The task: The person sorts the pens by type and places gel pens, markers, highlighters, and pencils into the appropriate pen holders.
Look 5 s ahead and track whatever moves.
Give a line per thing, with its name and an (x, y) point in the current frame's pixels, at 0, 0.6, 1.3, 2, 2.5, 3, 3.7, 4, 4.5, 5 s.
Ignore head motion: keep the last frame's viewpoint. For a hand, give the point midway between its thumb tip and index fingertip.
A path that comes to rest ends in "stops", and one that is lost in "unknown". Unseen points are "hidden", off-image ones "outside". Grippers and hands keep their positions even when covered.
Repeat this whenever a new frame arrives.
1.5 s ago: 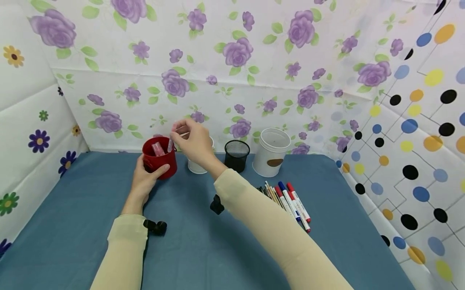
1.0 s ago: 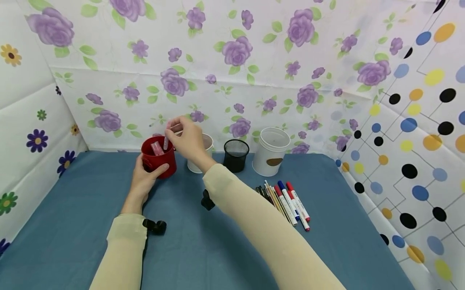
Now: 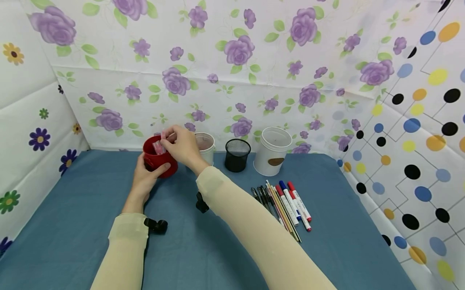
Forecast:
left hand: (157, 155) (158, 155) (158, 156) (149, 147) (150, 134) (174, 137) (197, 148) (194, 148) stops
right hand: (162, 139) (167, 136) (209, 136) (250, 147) (266, 156) (269, 165) (268, 176) (266, 178) stops

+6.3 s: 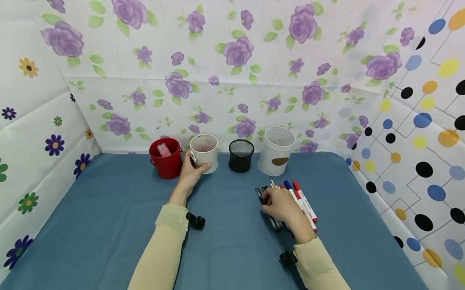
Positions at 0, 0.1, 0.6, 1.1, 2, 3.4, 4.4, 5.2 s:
black gel pen: (265, 209) (265, 209) (262, 210) (259, 212) (255, 197) (236, 131) (212, 125) (206, 138)
right hand: (258, 202) (258, 202) (256, 205) (254, 207) (251, 193) (234, 133) (211, 126) (206, 139)

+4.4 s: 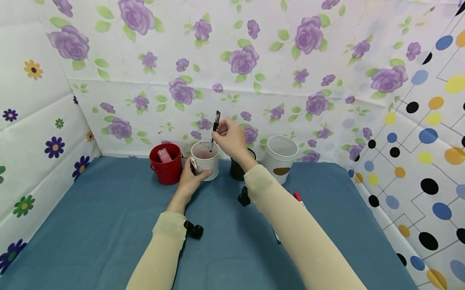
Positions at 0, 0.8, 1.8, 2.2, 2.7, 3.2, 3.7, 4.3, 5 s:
black gel pen: (214, 131) (208, 144) (210, 150) stops
black gel pen: (276, 226) (276, 226) (276, 226) (276, 226) (276, 226) (272, 219) (267, 220) (263, 218) (243, 177)
right hand: (213, 132) (207, 145) (219, 145) (252, 175) (265, 201) (265, 207) (259, 211) (255, 210) (239, 172)

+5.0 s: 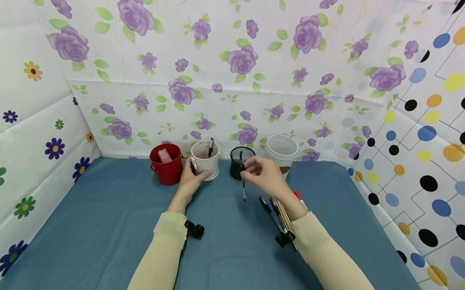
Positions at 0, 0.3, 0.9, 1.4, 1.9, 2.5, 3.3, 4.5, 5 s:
black gel pen: (243, 176) (233, 153) (214, 133) (211, 140) (210, 145) (199, 151) stops
right hand: (239, 171) (231, 149) (214, 129) (209, 138) (208, 146) (208, 148) (247, 169) (265, 201) (265, 205)

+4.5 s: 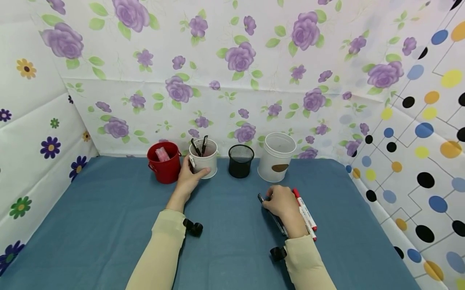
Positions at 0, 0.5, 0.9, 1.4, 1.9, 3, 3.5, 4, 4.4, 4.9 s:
black gel pen: (272, 213) (272, 214) (270, 214) (261, 204) (251, 190) (231, 160) (222, 139) (217, 141) (214, 144) (209, 142)
right hand: (263, 199) (263, 203) (261, 205) (253, 196) (247, 182) (231, 155) (221, 134) (217, 138) (214, 140) (209, 139)

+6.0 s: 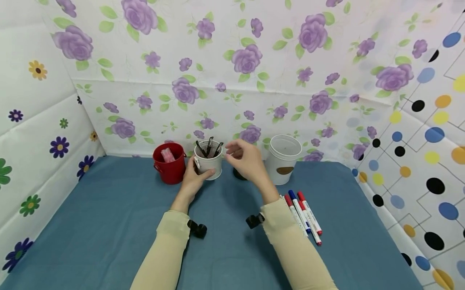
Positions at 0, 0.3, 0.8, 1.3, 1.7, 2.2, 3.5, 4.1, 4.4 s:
black gel pen: (282, 217) (282, 217) (282, 217) (282, 217) (282, 217) (281, 218) (268, 209) (260, 190) (251, 172)
right hand: (224, 151) (249, 168) (274, 188) (275, 200) (276, 204) (273, 208) (258, 200) (255, 184) (248, 167)

